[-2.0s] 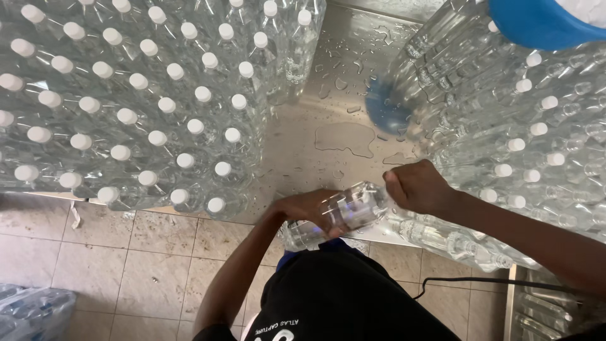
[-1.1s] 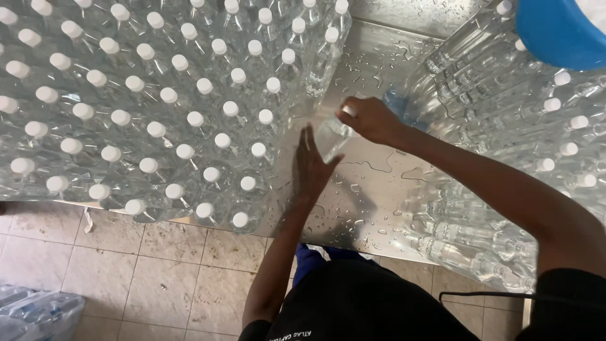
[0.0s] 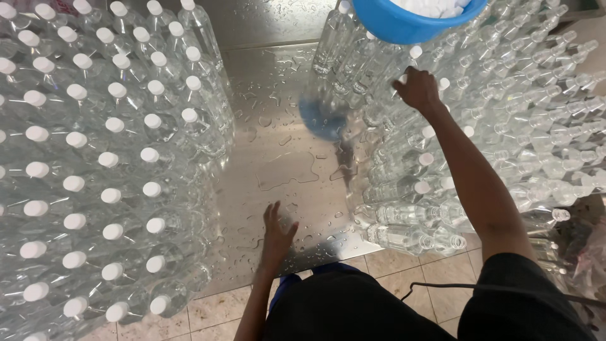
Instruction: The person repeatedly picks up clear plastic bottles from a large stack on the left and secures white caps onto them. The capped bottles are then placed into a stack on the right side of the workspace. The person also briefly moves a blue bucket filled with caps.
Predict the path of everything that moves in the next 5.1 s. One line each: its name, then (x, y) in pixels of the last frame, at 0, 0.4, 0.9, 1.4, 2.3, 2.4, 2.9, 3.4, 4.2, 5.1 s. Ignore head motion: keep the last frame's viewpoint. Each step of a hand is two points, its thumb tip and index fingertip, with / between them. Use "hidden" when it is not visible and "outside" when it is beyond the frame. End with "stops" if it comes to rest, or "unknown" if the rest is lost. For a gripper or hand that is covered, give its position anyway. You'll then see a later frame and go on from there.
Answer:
clear bottle with white cap: (386, 106) (328, 166) (301, 214) (285, 208) (285, 233) (288, 240) (292, 252) (296, 275) (282, 226) (205, 165)
left hand: (299, 222)/(278, 201) (339, 208)/(305, 151) (310, 232)/(292, 190) (300, 217)/(286, 206) (293, 252)/(296, 215) (290, 262)/(295, 227) (289, 274)/(303, 237) (284, 298)/(314, 268) (288, 244)/(275, 208) (274, 237)/(250, 210)
right hand: (392, 83)/(405, 76) (350, 150)/(349, 133) (331, 183)/(321, 186) (341, 159)/(330, 158) (327, 205)/(314, 189) (330, 210)/(321, 196) (338, 227)/(331, 202) (346, 264)/(355, 244) (317, 195)/(327, 195) (211, 186)/(211, 160)

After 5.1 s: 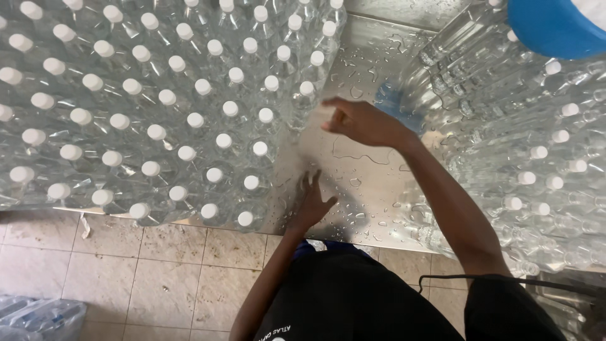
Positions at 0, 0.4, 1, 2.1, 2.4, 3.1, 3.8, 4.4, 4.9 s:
clear bottle with white cap: (490, 206) (490, 206) (503, 208) (380, 194) (378, 194) (412, 225) (389, 241) (382, 236) (366, 211)
left hand: (339, 198)/(322, 167) (333, 186)/(338, 167) (387, 224)/(386, 199) (367, 190)/(360, 188) (367, 191)/(360, 189) (384, 237)/(384, 203) (369, 249)/(376, 225) (371, 254)/(387, 231) (369, 222)/(362, 192)
right hand: (322, 126)/(321, 103) (389, 179)/(378, 170) (480, 193)/(491, 190) (475, 190)/(466, 175) (465, 194)/(458, 182) (431, 204)/(434, 187) (437, 235)/(442, 211) (430, 200)/(443, 204) (403, 183)/(421, 193)

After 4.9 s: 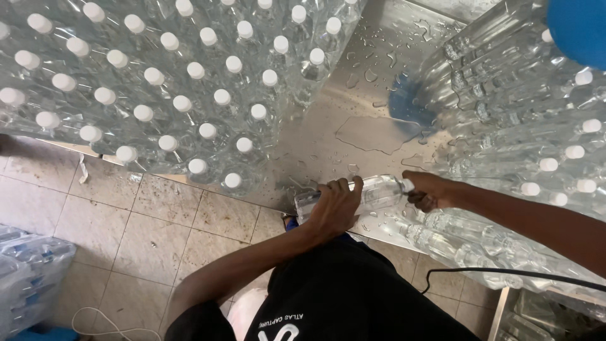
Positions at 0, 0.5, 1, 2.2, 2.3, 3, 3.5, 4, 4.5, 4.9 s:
clear bottle with white cap: (354, 198) (331, 159) (296, 113) (291, 109) stops
clear bottle with white cap: (543, 154) (543, 154) (543, 154) (431, 164) (421, 165) (390, 186) (369, 216) (342, 183) (298, 155) (282, 142)
left hand: (356, 210)/(354, 178) (333, 175)/(325, 144) (296, 131)/(300, 130) (417, 192)/(416, 131) (404, 192)/(404, 139) (382, 211)/(394, 164) (355, 238)/(391, 199) (341, 193)/(361, 167) (318, 162)/(286, 142) (282, 154)/(281, 158)
right hand: (398, 177)/(415, 190) (361, 147)/(365, 140) (303, 108)/(305, 84) (458, 170)/(461, 154) (451, 174)/(452, 150) (431, 192)/(437, 185) (420, 239)/(436, 210) (390, 178)/(404, 187) (301, 144)/(307, 133) (344, 140)/(346, 127)

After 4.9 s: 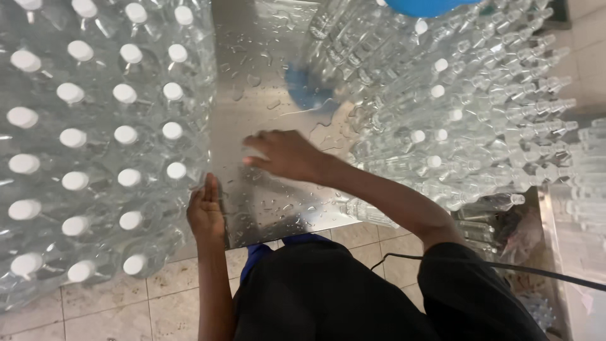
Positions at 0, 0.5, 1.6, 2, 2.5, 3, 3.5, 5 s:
clear bottle with white cap: (391, 152) (386, 147) (280, 176) (285, 174) (301, 202) (319, 193) (317, 185) (260, 207)
left hand: (203, 190)/(204, 196) (270, 176)/(253, 171) (299, 181)/(283, 178) (303, 188)/(283, 174) (304, 231)/(304, 194) (321, 223)/(311, 179) (320, 219)/(303, 173) (269, 218)/(253, 192)
right hand: (250, 159)/(248, 144) (399, 142)/(403, 132) (363, 137)/(358, 130) (348, 147)/(341, 132) (349, 181)/(348, 165) (355, 161)/(375, 175) (359, 173)/(353, 150) (286, 183)/(290, 184)

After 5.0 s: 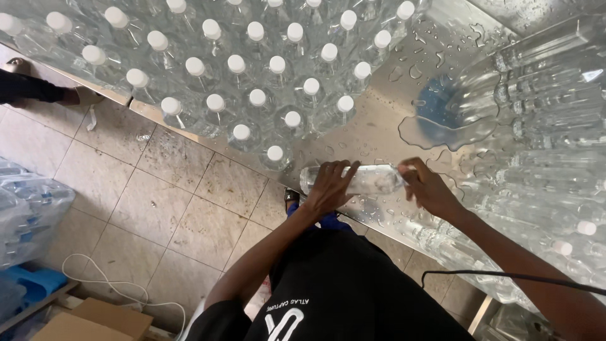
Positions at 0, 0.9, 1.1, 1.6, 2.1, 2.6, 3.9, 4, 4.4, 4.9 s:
clear bottle with white cap: (355, 179) (315, 152) stops
clear bottle with white cap: (599, 187) (599, 187) (564, 182) (574, 198) (409, 180) (405, 178) (407, 211) (401, 216) (392, 216) (383, 209)
left hand: (352, 194)/(358, 163) (317, 166)/(302, 161) (345, 171)/(332, 160) (458, 220)/(469, 154) (411, 182)/(394, 172) (406, 180)/(394, 170) (392, 229)/(409, 202) (392, 234)/(406, 202) (381, 231)/(402, 217) (384, 234)/(391, 202)
right hand: (400, 172)/(398, 176) (549, 156)/(562, 155) (576, 166)/(584, 174) (534, 185)/(540, 180) (521, 173)/(516, 165) (497, 178)/(490, 172) (453, 220)/(459, 203) (454, 213)/(463, 218) (451, 234)/(460, 209) (442, 187)/(454, 209)

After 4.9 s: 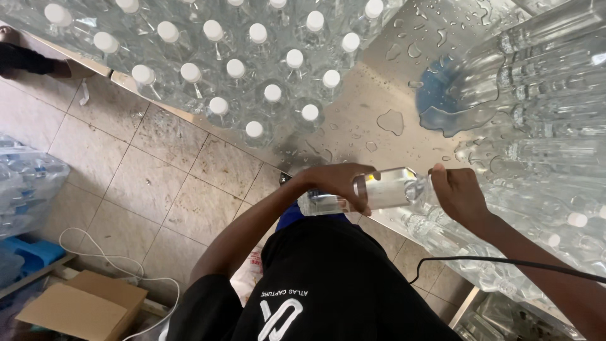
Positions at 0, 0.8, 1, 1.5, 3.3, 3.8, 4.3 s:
clear bottle with white cap: (369, 191) (295, 160) (287, 161) (271, 160) hidden hidden hidden
left hand: (368, 216)/(379, 185) (304, 176)/(271, 153) (292, 165)/(244, 151) (288, 169)/(246, 157) unknown
right hand: (431, 171)/(443, 194) (294, 173)/(298, 156) (281, 158)/(284, 137) (468, 178)/(467, 165) unknown

